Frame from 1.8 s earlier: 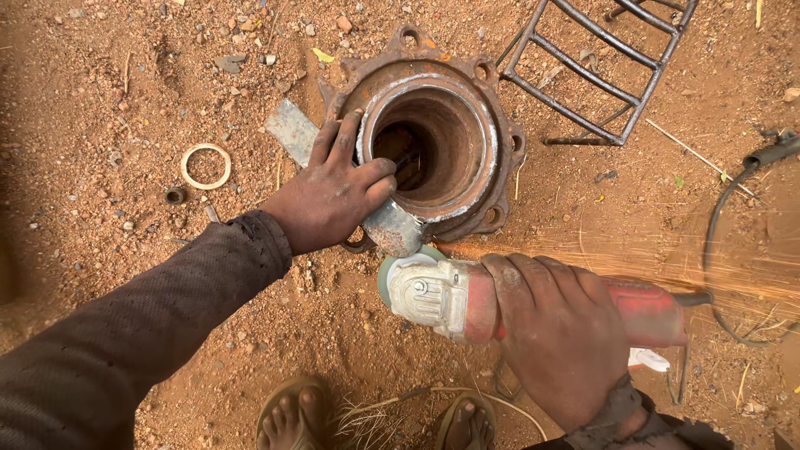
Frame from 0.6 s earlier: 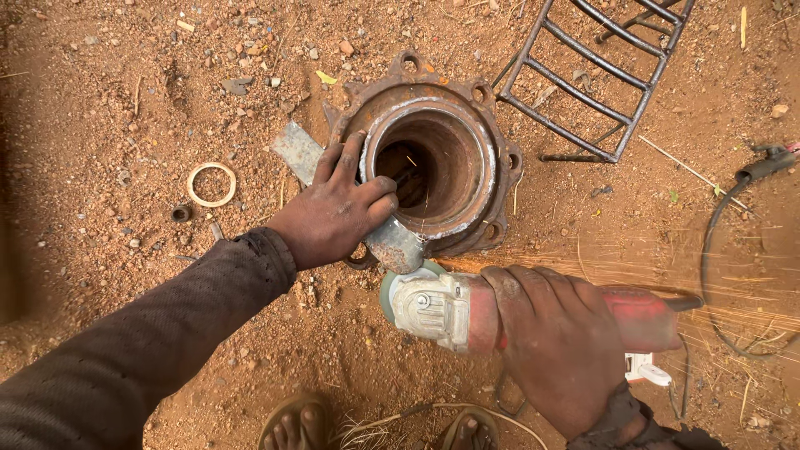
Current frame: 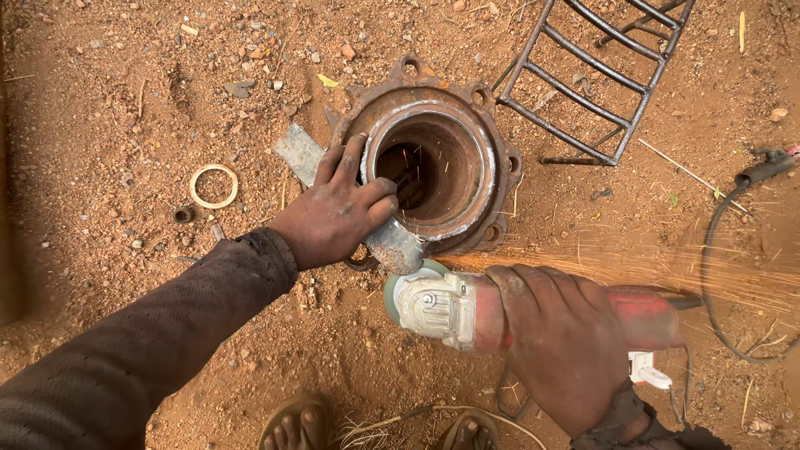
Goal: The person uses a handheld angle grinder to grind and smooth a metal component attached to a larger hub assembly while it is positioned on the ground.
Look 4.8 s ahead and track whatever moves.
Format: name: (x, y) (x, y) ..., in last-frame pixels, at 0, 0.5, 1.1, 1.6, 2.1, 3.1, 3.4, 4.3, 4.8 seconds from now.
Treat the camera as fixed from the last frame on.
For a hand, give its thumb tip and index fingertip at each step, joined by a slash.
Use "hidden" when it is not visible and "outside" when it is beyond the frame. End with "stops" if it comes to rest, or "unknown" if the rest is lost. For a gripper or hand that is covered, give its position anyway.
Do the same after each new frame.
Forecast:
red angle grinder with green disc: (528, 312) (527, 313) (625, 341) (678, 369) (603, 377) (531, 358) (554, 367) (513, 335) (498, 325)
bent flat metal bracket: (348, 200) (349, 200) (343, 201) (366, 218) (350, 178) (363, 170) (356, 183) (303, 194) (294, 200)
left hand: (372, 217)/(386, 201) (373, 218)/(387, 200) (366, 202)/(362, 187) (379, 230)/(401, 209) (330, 211)/(384, 158) (391, 122)/(363, 98) (353, 99)/(353, 106) (227, 163)/(241, 156) (216, 186)/(222, 178)
right hand: (510, 325)/(500, 268) (509, 327)/(500, 268) (585, 369)/(616, 312) (637, 378)/(636, 338) (572, 399)/(572, 355) (506, 366)/(500, 339) (526, 375)/(521, 342) (489, 338)/(485, 322) (474, 339)/(470, 314)

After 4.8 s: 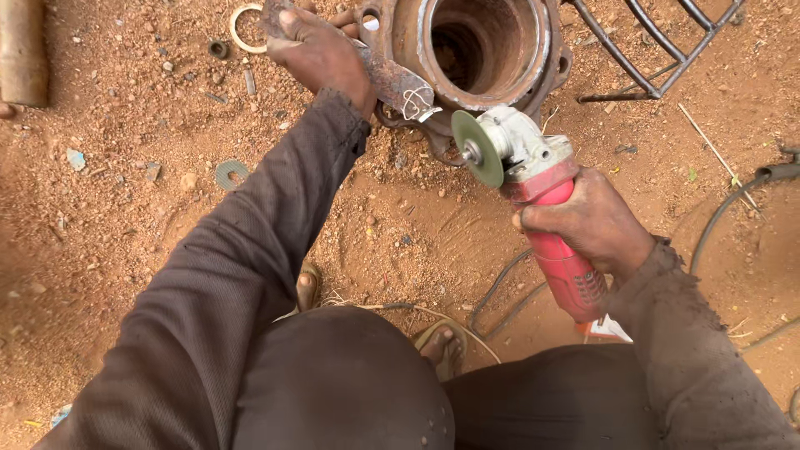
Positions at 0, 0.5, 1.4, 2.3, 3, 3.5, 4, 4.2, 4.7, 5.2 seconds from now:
red angle grinder with green disc: (550, 212) (543, 207) (538, 206) (601, 212) (597, 253) (589, 250) (584, 262) (583, 261) (586, 253) (587, 227)
bent flat metal bracket: (359, 63) (355, 67) (365, 63) (409, 56) (371, 86) (384, 114) (380, 177) (414, 160) (423, 164) (434, 178)
left hand: (290, 16)/(291, 17) (293, 20)/(292, 20) (309, 8)/(293, 8) (338, 30)/(342, 25) outside/(297, 20) (319, 121)/(341, 113) (360, 180)/(374, 181) (382, 175)/(394, 180) (385, 167)/(398, 176) (300, 192)/(294, 179)
right hand: (523, 220)/(522, 200) (514, 214)/(517, 195) (506, 210)/(512, 196) (563, 233)/(604, 175) (567, 260)/(569, 213) (559, 248)/(565, 201) (559, 258)/(563, 205) (557, 261)/(560, 211) (561, 243)/(564, 214) (587, 203)/(552, 197)

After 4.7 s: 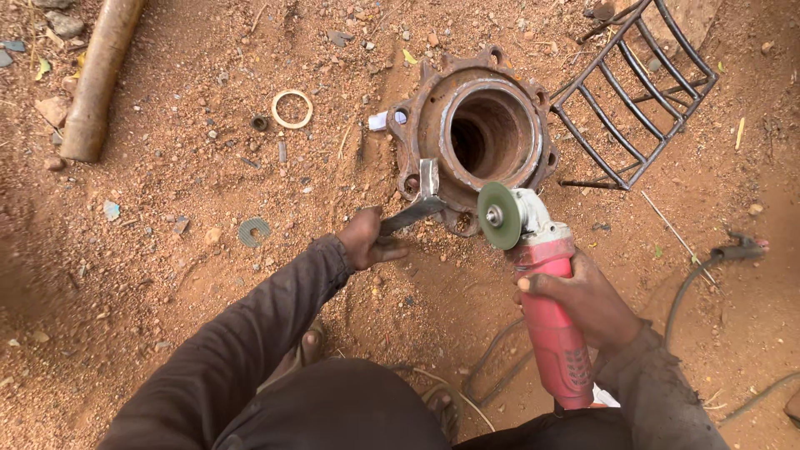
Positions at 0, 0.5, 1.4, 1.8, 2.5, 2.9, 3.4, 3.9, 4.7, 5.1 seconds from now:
red angle grinder with green disc: (548, 290) (547, 267) (522, 317) (517, 287) (504, 272) (501, 276) (507, 273) (506, 271) (506, 274) (513, 271)
bent flat metal bracket: (412, 212) (425, 220) (411, 219) (424, 223) (428, 224) (432, 226) (433, 226) (434, 226) (438, 230) (442, 230)
left hand: (377, 216)/(387, 225) (303, 230)/(297, 219) (394, 242)/(402, 239) (406, 247)/(417, 242) (403, 251)/(417, 246) (402, 251)/(421, 246) (405, 249)/(422, 239) (406, 253)/(421, 244) (410, 255)/(424, 245) (412, 254)/(427, 247)
right hand: (527, 280)/(529, 258) (546, 245)/(519, 242) (497, 314)/(499, 302) (494, 286)/(496, 274) (479, 275)/(485, 263) (476, 276)/(485, 266) (480, 273)/(493, 269) (478, 274)/(489, 269) (478, 274)/(495, 268) (483, 273)/(500, 269)

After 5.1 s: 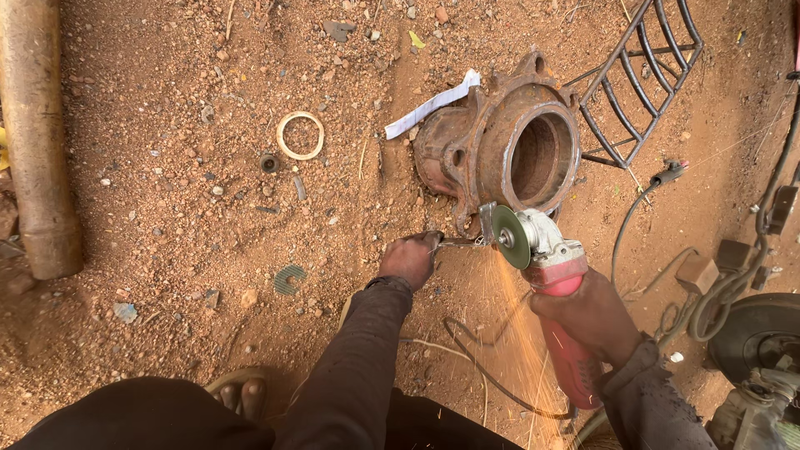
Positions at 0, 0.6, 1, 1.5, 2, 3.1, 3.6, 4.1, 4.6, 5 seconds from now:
red angle grinder with green disc: (561, 297) (557, 286) (548, 287) (544, 286) (545, 284) (540, 279) (545, 282) (548, 285) (553, 294) (556, 296)
left hand: (422, 253)/(433, 241) (426, 254)/(433, 243) (443, 258)/(455, 242) (447, 259)/(454, 237) (444, 261)/(459, 237) (450, 258)/(458, 235) stops
right hand: (535, 302)/(543, 290) (536, 288)/(540, 281) (529, 292)/(529, 281) (519, 294)/(524, 281) (520, 288)/(529, 277) (513, 285)/(521, 268) (518, 288)/(531, 272) (523, 290)/(533, 276) (528, 298)/(536, 280) (532, 299)/(541, 288)

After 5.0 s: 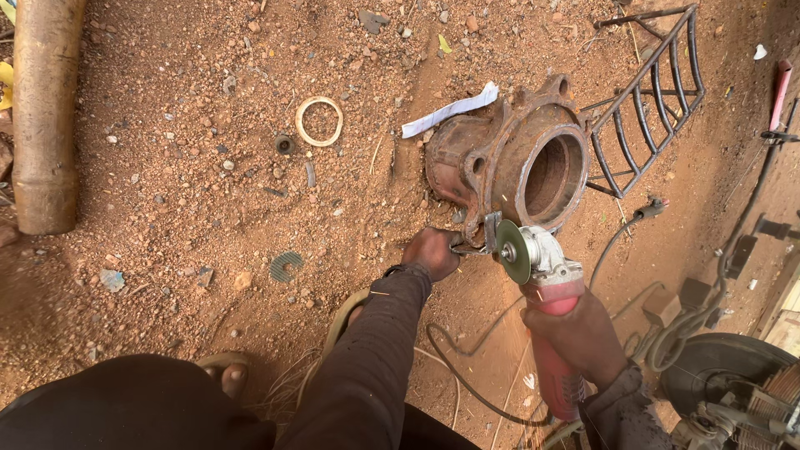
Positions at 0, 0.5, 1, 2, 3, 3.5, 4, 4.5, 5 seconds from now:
red angle grinder with green disc: (552, 312) (553, 312) (554, 311) (553, 308) (553, 307) (548, 300) (548, 297) (620, 300) (689, 303)
bent flat metal bracket: (475, 249) (477, 249) (478, 249) (477, 249) (478, 250) (474, 249) (474, 245) (453, 243) (433, 241)
left hand: (450, 262)/(460, 238) (448, 261)/(462, 240) (450, 261)/(463, 238) (449, 261)/(461, 238) (450, 259)/(460, 238) (448, 260)/(457, 239) (448, 256)/(456, 237) (455, 238)/(450, 232) (423, 262)/(422, 250)
right hand: (531, 313)/(538, 304) (531, 311)/(541, 306) (530, 312)/(539, 301) (530, 306)/(535, 300) (530, 305)/(537, 306) (528, 298)/(538, 296) (527, 296)/(535, 294) (561, 272)/(569, 270) (683, 254)/(675, 244)

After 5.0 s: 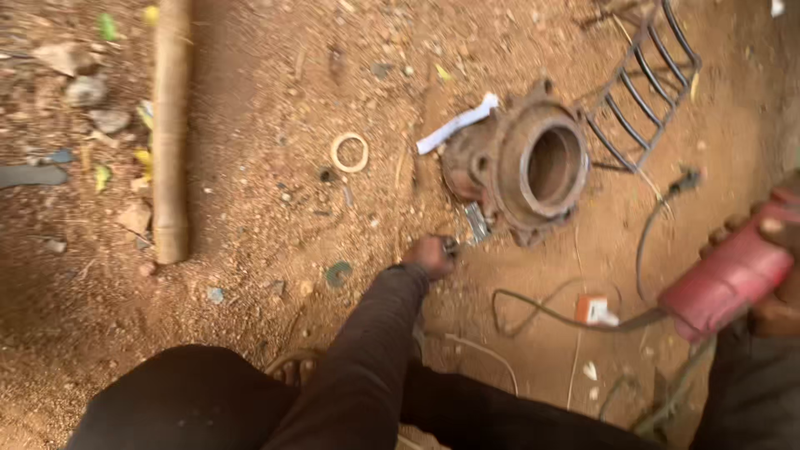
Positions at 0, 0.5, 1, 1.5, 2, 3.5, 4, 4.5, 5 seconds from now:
red angle grinder with green disc: (738, 269) (723, 290) (629, 298) (570, 304) (575, 305) (576, 295) (569, 312) stops
bent flat metal bracket: (465, 234) (473, 237) (462, 229) (467, 232) (470, 232) (533, 346) (462, 270) (453, 242) (471, 240)
left hand: (456, 254)/(455, 244) (450, 247)/(455, 234) (448, 248)/(452, 240) (451, 246)/(454, 239) (447, 250)/(449, 242) (548, 376)/(549, 329) (454, 279)/(465, 262) (447, 257)/(453, 239) (471, 257)/(458, 249)
right hand: (722, 217)/(714, 210) (713, 285)/(707, 264) (620, 291)/(620, 273) (562, 297)/(560, 287) (568, 297)/(563, 287) (578, 279)/(568, 276) (564, 303)/(560, 293) (556, 303)/(553, 295) (560, 308)/(555, 299)

